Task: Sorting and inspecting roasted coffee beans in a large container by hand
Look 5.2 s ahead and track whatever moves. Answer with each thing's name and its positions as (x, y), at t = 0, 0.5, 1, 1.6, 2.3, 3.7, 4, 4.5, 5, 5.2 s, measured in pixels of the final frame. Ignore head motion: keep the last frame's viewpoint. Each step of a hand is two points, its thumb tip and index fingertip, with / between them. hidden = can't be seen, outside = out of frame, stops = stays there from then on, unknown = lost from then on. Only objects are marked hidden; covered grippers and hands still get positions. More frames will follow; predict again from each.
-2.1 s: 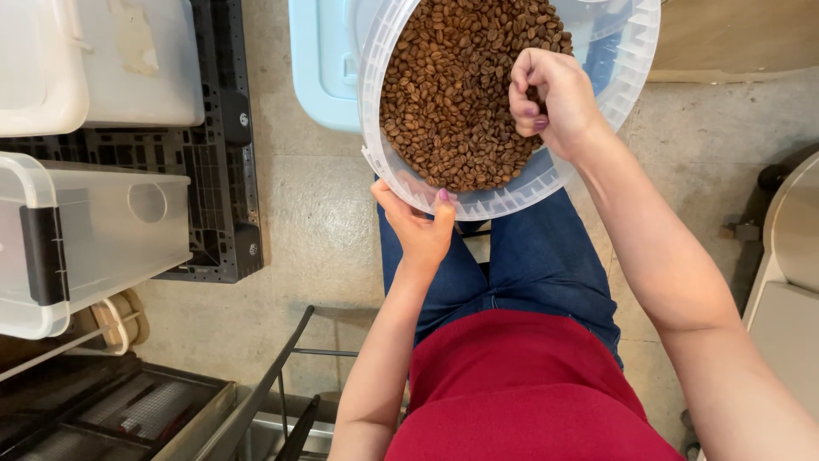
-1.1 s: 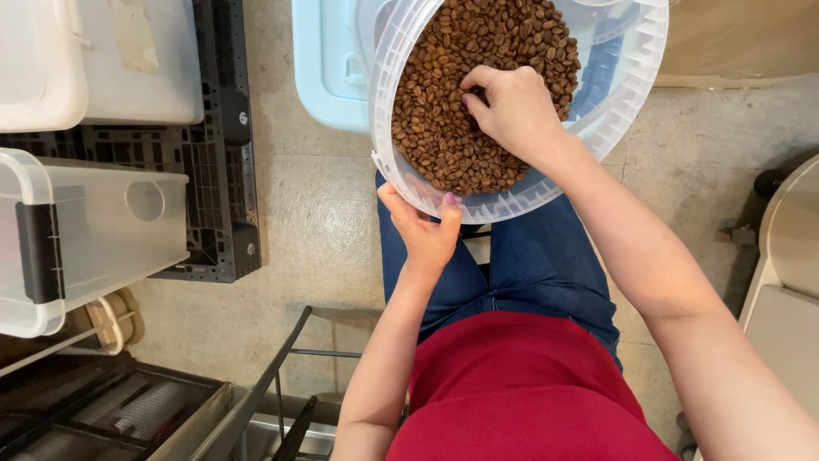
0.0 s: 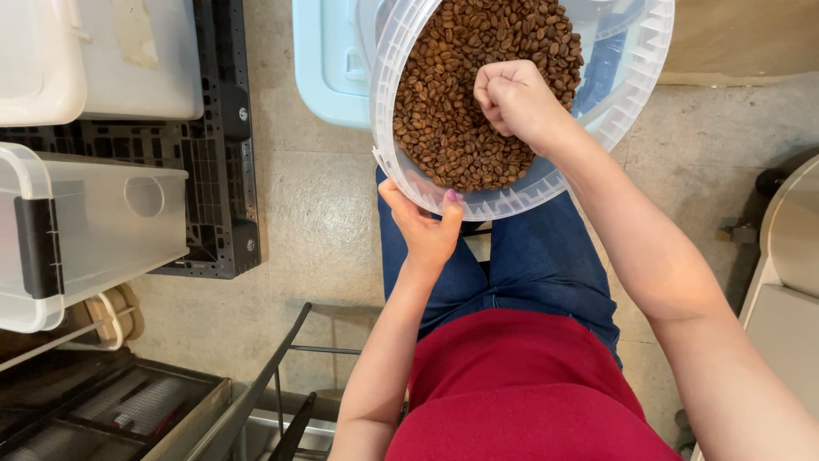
right hand: (495, 99)/(490, 107) (465, 120)/(450, 124) (499, 107)/(484, 102) (559, 52)/(548, 31) (504, 100)/(502, 97) (516, 56)/(514, 46) (521, 46)/(521, 47) (553, 44)/(547, 44) (475, 28)/(463, 29) outside/(453, 22)

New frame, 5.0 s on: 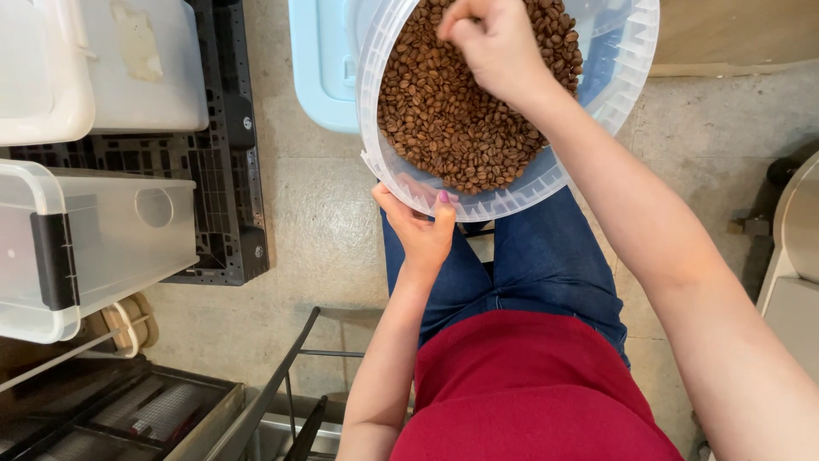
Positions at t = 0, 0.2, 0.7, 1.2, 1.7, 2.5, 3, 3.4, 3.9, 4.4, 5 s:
right hand: (458, 32)/(446, 34) (412, 3)/(437, 27) (420, 17)/(407, 29) (497, 57)/(503, 72) (527, 79)/(517, 99) (489, 119)/(483, 116) (498, 94)/(500, 106) (484, 121)/(473, 137) (452, 138)/(447, 136) (531, 106)/(524, 115) (544, 105)/(528, 112)

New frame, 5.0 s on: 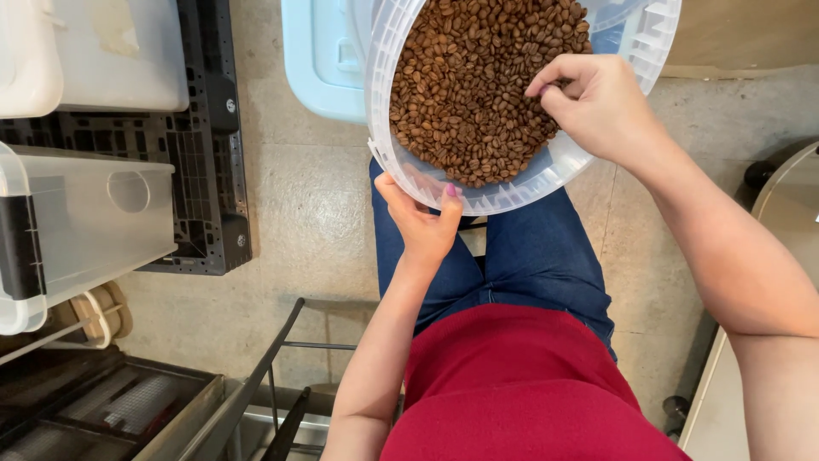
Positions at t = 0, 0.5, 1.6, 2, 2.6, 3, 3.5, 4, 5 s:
translucent plastic bucket of coffee beans: (520, 73) (526, 73) (517, 72) (500, 69) (484, 70) (474, 63) (459, 59) (468, 52) (496, 39)
small handful of coffee beans: hidden hidden (557, 117) (522, 126) (517, 125) (525, 116) outside hidden hidden
left hand: (450, 190)/(411, 171) (455, 194)/(415, 176) (452, 193)/(413, 180) (440, 192)/(401, 173) (447, 184)/(399, 170) (431, 187)/(394, 177) (418, 178)/(392, 181) (421, 170)/(393, 168) (453, 169)/(413, 159)
right hand: (549, 94)/(533, 101) (533, 85)/(526, 82) (535, 93)/(536, 93) (539, 90)/(484, 99) (538, 81)/(479, 90) (548, 73)/(488, 86) outside outside (415, 64)/(408, 56)

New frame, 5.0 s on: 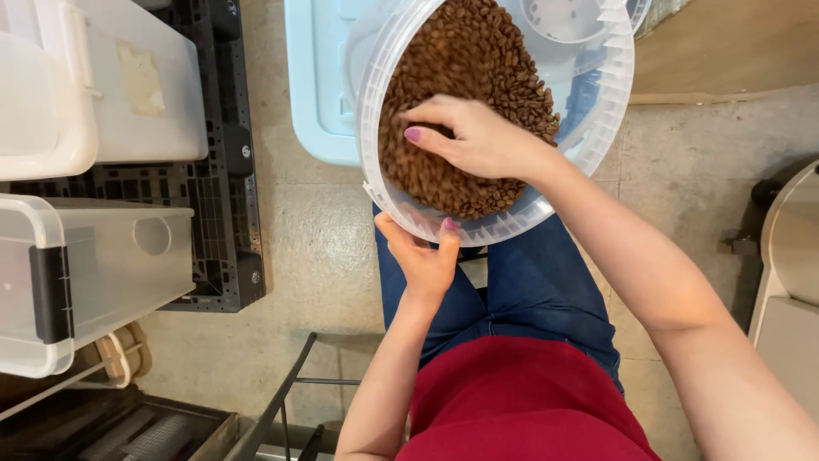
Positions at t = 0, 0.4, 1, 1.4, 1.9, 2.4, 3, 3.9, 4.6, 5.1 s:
translucent plastic bucket of coffee beans: (495, 102) (504, 106) (506, 114) (514, 120) (524, 122) (525, 125) (520, 125) (524, 130) stops
left hand: (450, 224)/(411, 212) (456, 230)/(417, 217) (455, 234)/(416, 217) (456, 236)/(418, 219) (458, 235)/(422, 227) (459, 233)/(424, 231) (458, 231)/(421, 230) (460, 233)/(420, 227) (459, 234)/(422, 228) (461, 240)/(425, 239)
right hand: (415, 125)/(409, 113) (439, 9)/(450, 23) (434, 6)/(453, 29) (478, 29)/(474, 40) (489, 123)/(482, 121) (467, 158)/(453, 146) (497, 166)/(477, 172) (485, 189)/(474, 200) (454, 205)/(448, 206) (517, 160)/(500, 176)

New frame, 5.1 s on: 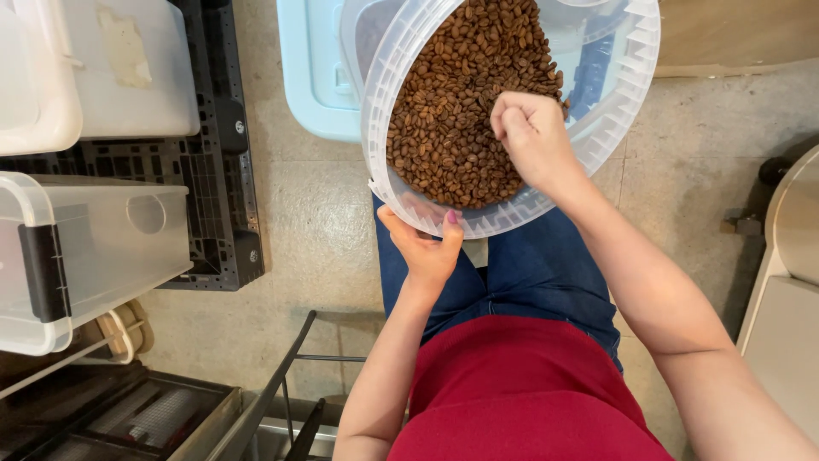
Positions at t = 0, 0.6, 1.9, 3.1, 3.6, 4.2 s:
right hand: (509, 122)/(492, 141) (451, 116)/(445, 108) (492, 115)/(486, 125) (516, 70)/(504, 70) (476, 123)/(470, 107) (486, 121)/(483, 107)

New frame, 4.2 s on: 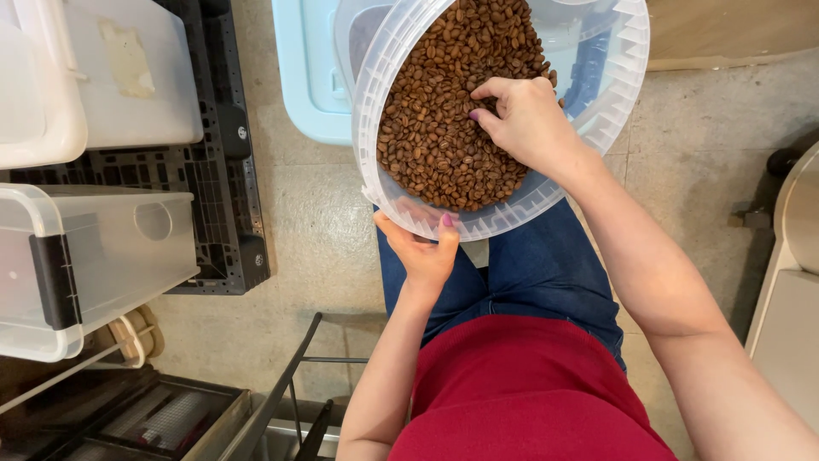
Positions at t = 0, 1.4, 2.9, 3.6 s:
translucent plastic bucket of coffee beans: (499, 97) (502, 92) (392, 18) (362, 66)
left hand: (449, 215)/(413, 215) (451, 212)/(413, 212) (357, 138)/(337, 121) (359, 151)/(330, 151)
right hand: (482, 115)/(479, 101) (505, 99)/(490, 106) outside outside

